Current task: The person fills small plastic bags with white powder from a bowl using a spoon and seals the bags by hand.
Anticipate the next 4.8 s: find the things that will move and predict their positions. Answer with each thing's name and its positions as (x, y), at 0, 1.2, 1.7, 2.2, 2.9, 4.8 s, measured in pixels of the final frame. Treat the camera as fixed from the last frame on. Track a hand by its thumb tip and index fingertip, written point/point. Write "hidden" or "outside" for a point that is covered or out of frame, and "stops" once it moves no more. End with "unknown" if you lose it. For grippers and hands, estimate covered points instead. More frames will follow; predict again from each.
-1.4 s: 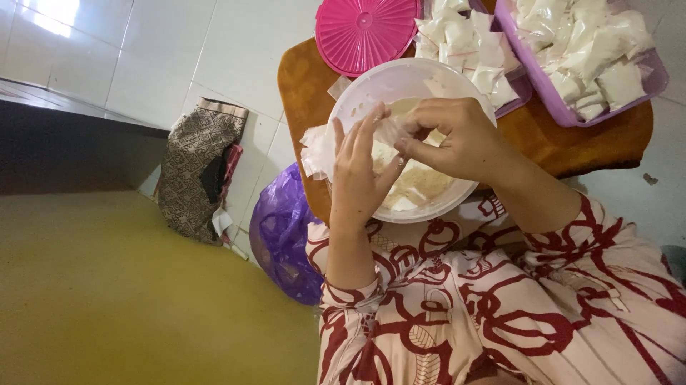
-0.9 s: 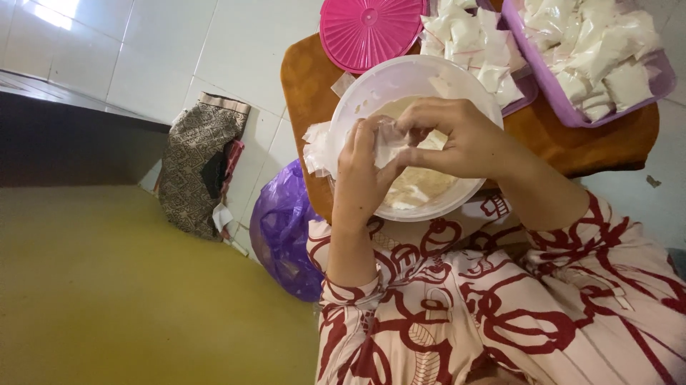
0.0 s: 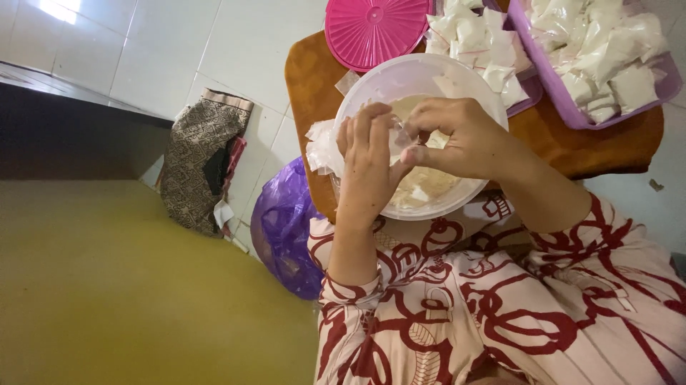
small clear plastic bag: (399, 137) (400, 139) (403, 133) (377, 124) (361, 127) (385, 123)
long metal spoon: hidden hidden hidden (452, 152) (432, 156) hidden
left hand: (424, 149)/(396, 125) (424, 150)/(396, 130) (420, 148)/(398, 127) (400, 131)/(380, 115) (384, 122)/(362, 108) (409, 135)/(379, 117)
right hand: (398, 156)/(409, 149) (413, 137)/(418, 155) (414, 147)/(417, 150) (441, 125)/(447, 84) (457, 143)/(464, 154) unknown

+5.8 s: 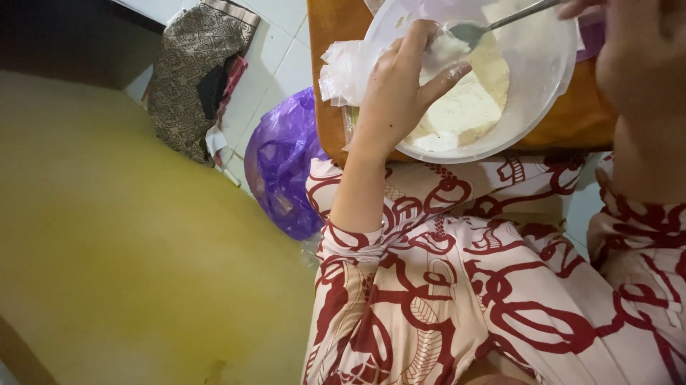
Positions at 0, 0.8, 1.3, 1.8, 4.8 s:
small clear plastic bag: (442, 51) (395, 37) (410, 41) (433, 48) (438, 49)
long metal spoon: hidden (458, 42) (478, 25) (500, 6) hidden
left hand: (464, 73)/(436, 35) (425, 37)/outside (440, 47)/outside (457, 65)/(429, 28) (460, 68)/(427, 34)

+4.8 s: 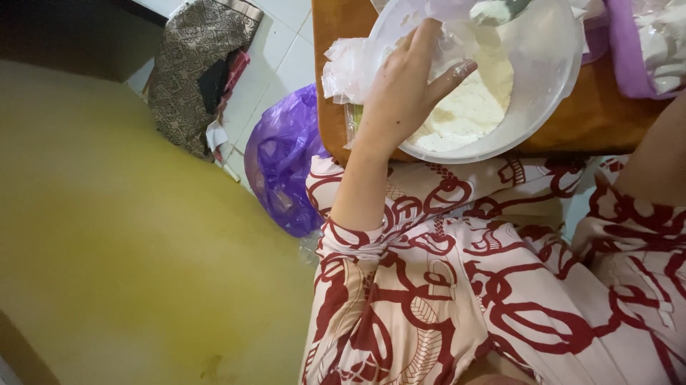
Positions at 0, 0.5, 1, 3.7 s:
small clear plastic bag: (449, 48) (443, 47) (392, 33) (434, 48)
long metal spoon: hidden (500, 57) (462, 31) hidden
left hand: (470, 68)/(438, 32) (466, 58)/(438, 32) (426, 39)/(386, 5) (461, 55)/(435, 33)

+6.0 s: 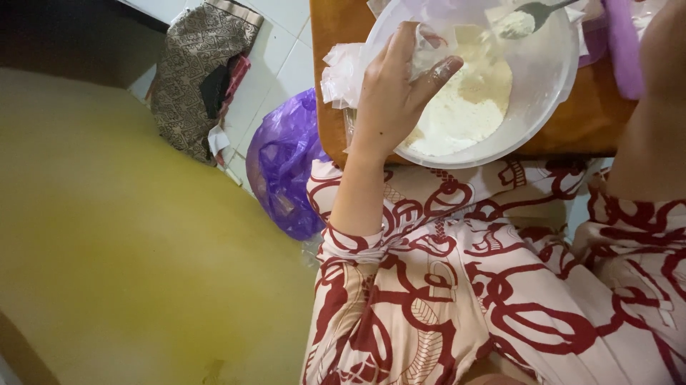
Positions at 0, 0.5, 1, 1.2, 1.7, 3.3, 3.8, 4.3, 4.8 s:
small clear plastic bag: (429, 52) (430, 51) (443, 57) (442, 59) (432, 54) (432, 55) (438, 53) stops
long metal spoon: hidden hidden (525, 11) (488, 52) (515, 27) hidden hidden (519, 15) (485, 73)
left hand: (458, 63)/(433, 46) (461, 64)/(435, 46) (466, 75)/(434, 39) (466, 75)/(435, 43) (456, 64)/(435, 38) (463, 70)/(436, 50) (465, 72)/(438, 42) (471, 81)/(443, 39) (466, 72)/(440, 47)

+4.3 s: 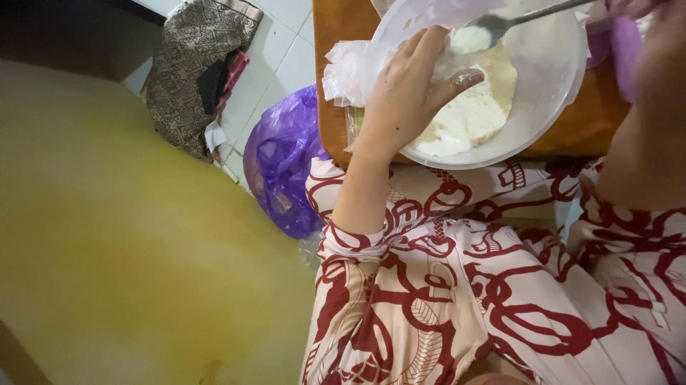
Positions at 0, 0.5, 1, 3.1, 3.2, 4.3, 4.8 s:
small clear plastic bag: (450, 61) (447, 57) (433, 48) (437, 50) (423, 49) (407, 77) (418, 76)
long metal spoon: (525, 17) (494, 73) outside hidden (500, 18) hidden hidden
left hand: (478, 81)/(451, 38) (474, 72)/(448, 46) (463, 56)/(438, 37) (452, 54)/(428, 33) (452, 53)/(425, 31) (434, 81)/(408, 60) (443, 86)/(418, 66)
right hand: outside/(629, 4) (540, 96)/(548, 88) (611, 7)/(629, 9) unknown

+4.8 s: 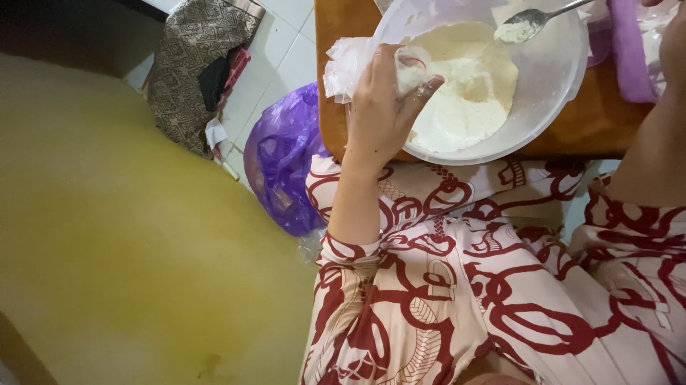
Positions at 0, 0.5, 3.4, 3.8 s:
long metal spoon: hidden (507, 20) (503, 22) (457, 85)

